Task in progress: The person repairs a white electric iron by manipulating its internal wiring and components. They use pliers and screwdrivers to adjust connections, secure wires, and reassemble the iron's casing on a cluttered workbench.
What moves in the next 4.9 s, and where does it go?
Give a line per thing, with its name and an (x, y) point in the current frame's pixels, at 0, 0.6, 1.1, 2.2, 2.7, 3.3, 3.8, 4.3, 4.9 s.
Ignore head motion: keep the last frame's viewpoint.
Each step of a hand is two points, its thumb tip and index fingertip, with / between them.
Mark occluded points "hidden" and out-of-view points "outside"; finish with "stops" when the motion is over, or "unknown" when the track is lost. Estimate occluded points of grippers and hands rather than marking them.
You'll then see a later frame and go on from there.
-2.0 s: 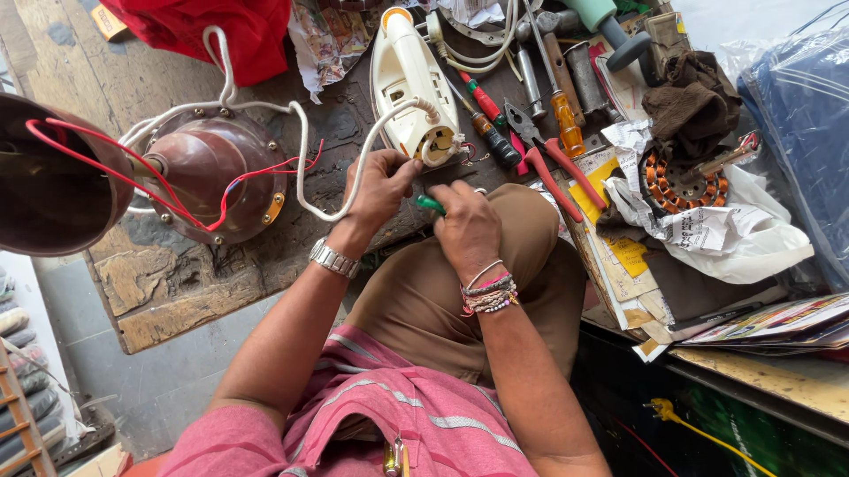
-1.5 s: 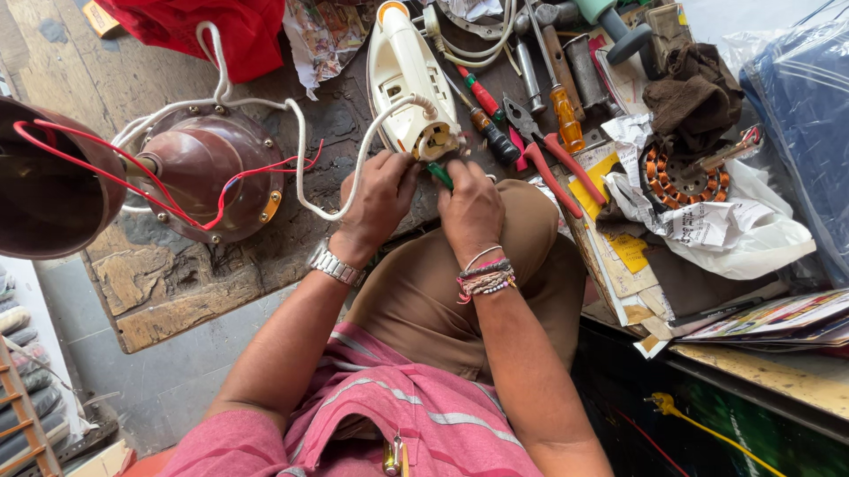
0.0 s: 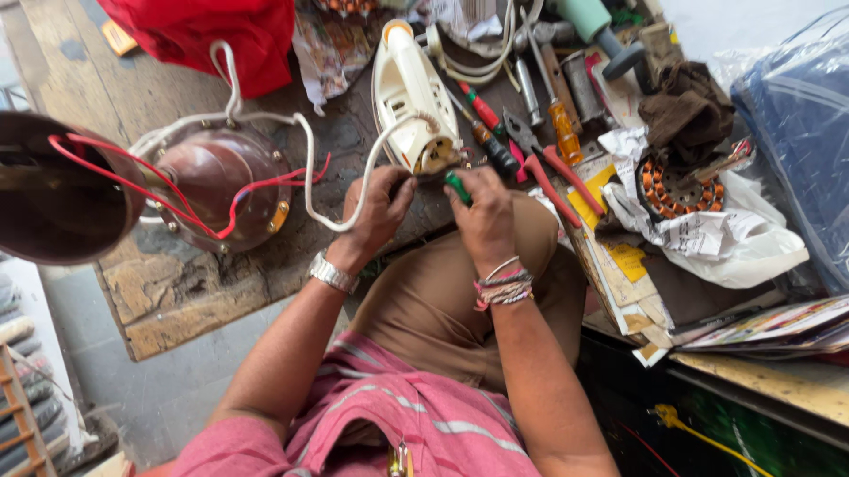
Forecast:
small green-handled screwdriver: (456, 186) (470, 178) (497, 188) (389, 303) (352, 356) (347, 386) (388, 315) (351, 392) (348, 397)
left hand: (413, 182)/(408, 177) (415, 186)/(409, 181) (438, 242)/(432, 236) (404, 235)/(404, 249) (406, 241)/(381, 232) (407, 254)/(379, 246) (394, 263)/(383, 267) (408, 258)/(377, 249) (409, 263)/(378, 259)
right hand: (448, 187)/(454, 174) (455, 177)/(468, 171) (474, 172)/(476, 176) (369, 301)/(368, 248) (356, 343)/(323, 295) (349, 358)/(317, 332) (377, 305)/(363, 256) (344, 363)/(308, 332) (340, 370)/(305, 340)

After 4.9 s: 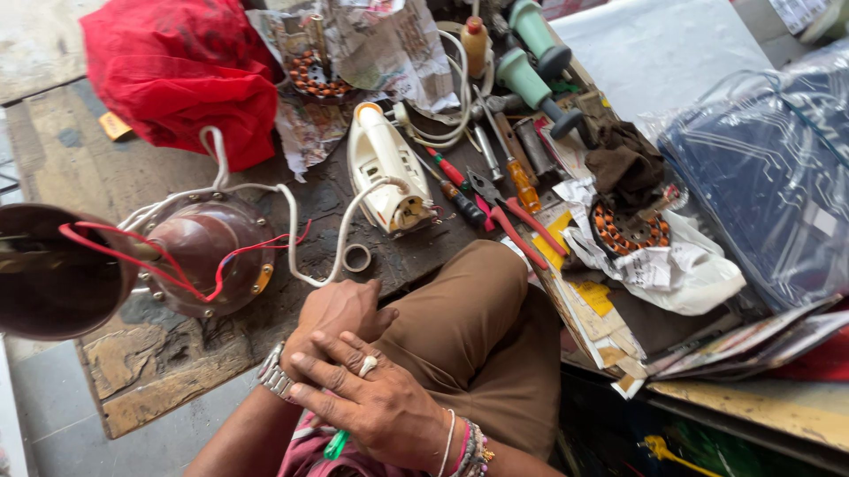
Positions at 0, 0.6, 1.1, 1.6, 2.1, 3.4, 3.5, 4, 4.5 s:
small green-handled screwdriver: (337, 444) (334, 443) (333, 439) (335, 441) (349, 442) (445, 272) (445, 270) (481, 214) (428, 255)
white power cord of the iron: (292, 262) (292, 262) (292, 262) (292, 262) (292, 262) (289, 72) (298, 76) (280, 79) (280, 79)
red electrical wire: (207, 299) (207, 299) (207, 299) (207, 299) (207, 299) (240, 237) (233, 234) (212, 298) (212, 298)
left hand: (391, 313)/(362, 310) (396, 314)/(365, 309) (397, 321)/(365, 314) (394, 329)/(371, 313) (387, 323)/(361, 310) (413, 98)/(399, 104) (404, 98)/(393, 106) (390, 203)/(378, 200) (396, 247)/(421, 218)
right hand: (328, 417)/(295, 389) (325, 416)/(292, 385) (327, 412)/(296, 374) (334, 408)/(309, 365) (350, 402)/(329, 357) (421, 270)/(410, 260) (421, 266)/(410, 258) (457, 203)/(462, 194) (412, 253)/(417, 241)

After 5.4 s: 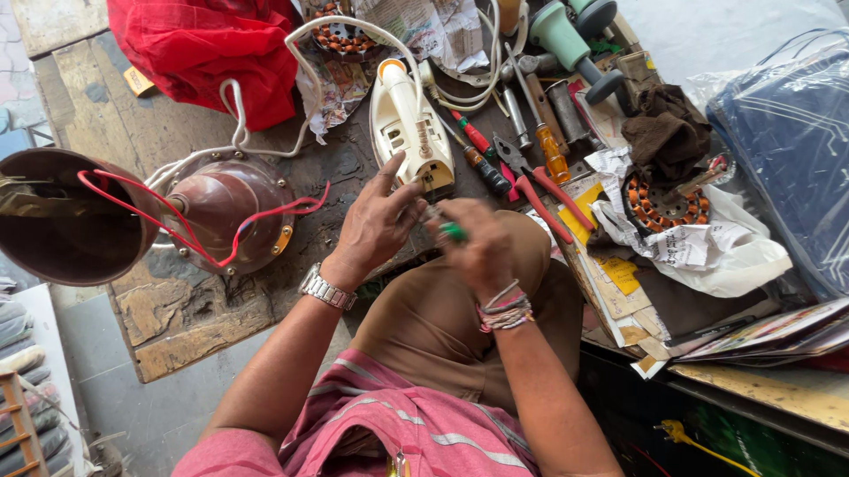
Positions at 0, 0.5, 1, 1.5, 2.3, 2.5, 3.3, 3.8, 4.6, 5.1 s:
small green-handled screwdriver: (450, 229) (527, 220) (532, 212) (518, 192) (500, 132) stops
long orange-handled screwdriver: (543, 126) (543, 126) (543, 126) (543, 126) (535, 122) (533, 122) (459, 278) (449, 289) (437, 285) (437, 285)
red electrical wire: (220, 264) (216, 270) (202, 279) (213, 260) stops
left hand: (422, 207)/(420, 190) (301, 199)/(303, 187) (333, 249)/(331, 254) (353, 243)/(347, 239) (369, 215)/(371, 204) (376, 213)/(381, 207) (357, 177)/(371, 173) (362, 184)/(378, 181) stops
right hand: (432, 222)/(443, 204) (499, 203)/(494, 198) (502, 197)/(501, 193) (517, 178)/(513, 167) (540, 136)/(550, 121) (540, 152)/(557, 130) (468, 307)/(480, 278) (453, 315)/(465, 286) (448, 305)/(444, 285) (455, 303)/(444, 295)

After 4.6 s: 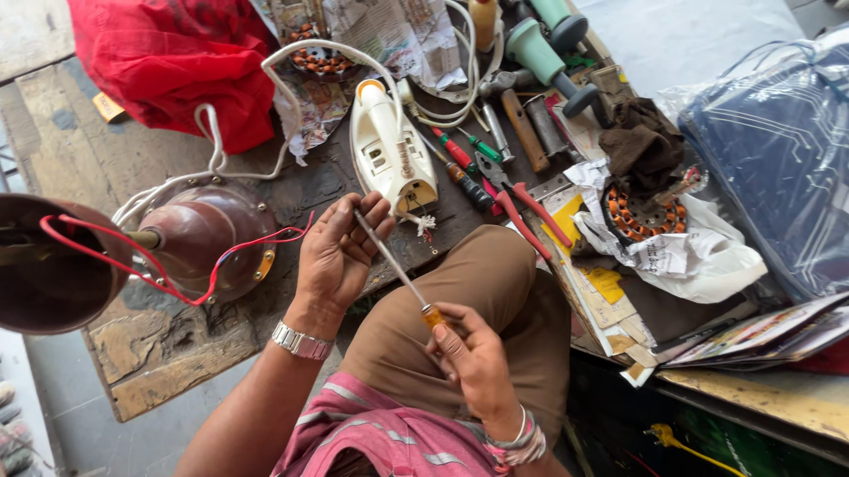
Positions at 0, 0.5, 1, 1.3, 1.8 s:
long orange-handled screwdriver: (426, 306) (425, 306) (425, 303) (429, 299) (491, 283)
left hand: (341, 205)/(355, 202) (344, 207)/(358, 199) (360, 195)/(375, 189) (361, 203)/(382, 200) (412, 239)/(426, 226)
right hand: (438, 326)/(432, 305) (444, 323)/(434, 314) (443, 321)/(428, 313) (447, 320)/(433, 307) (505, 305)/(493, 288)

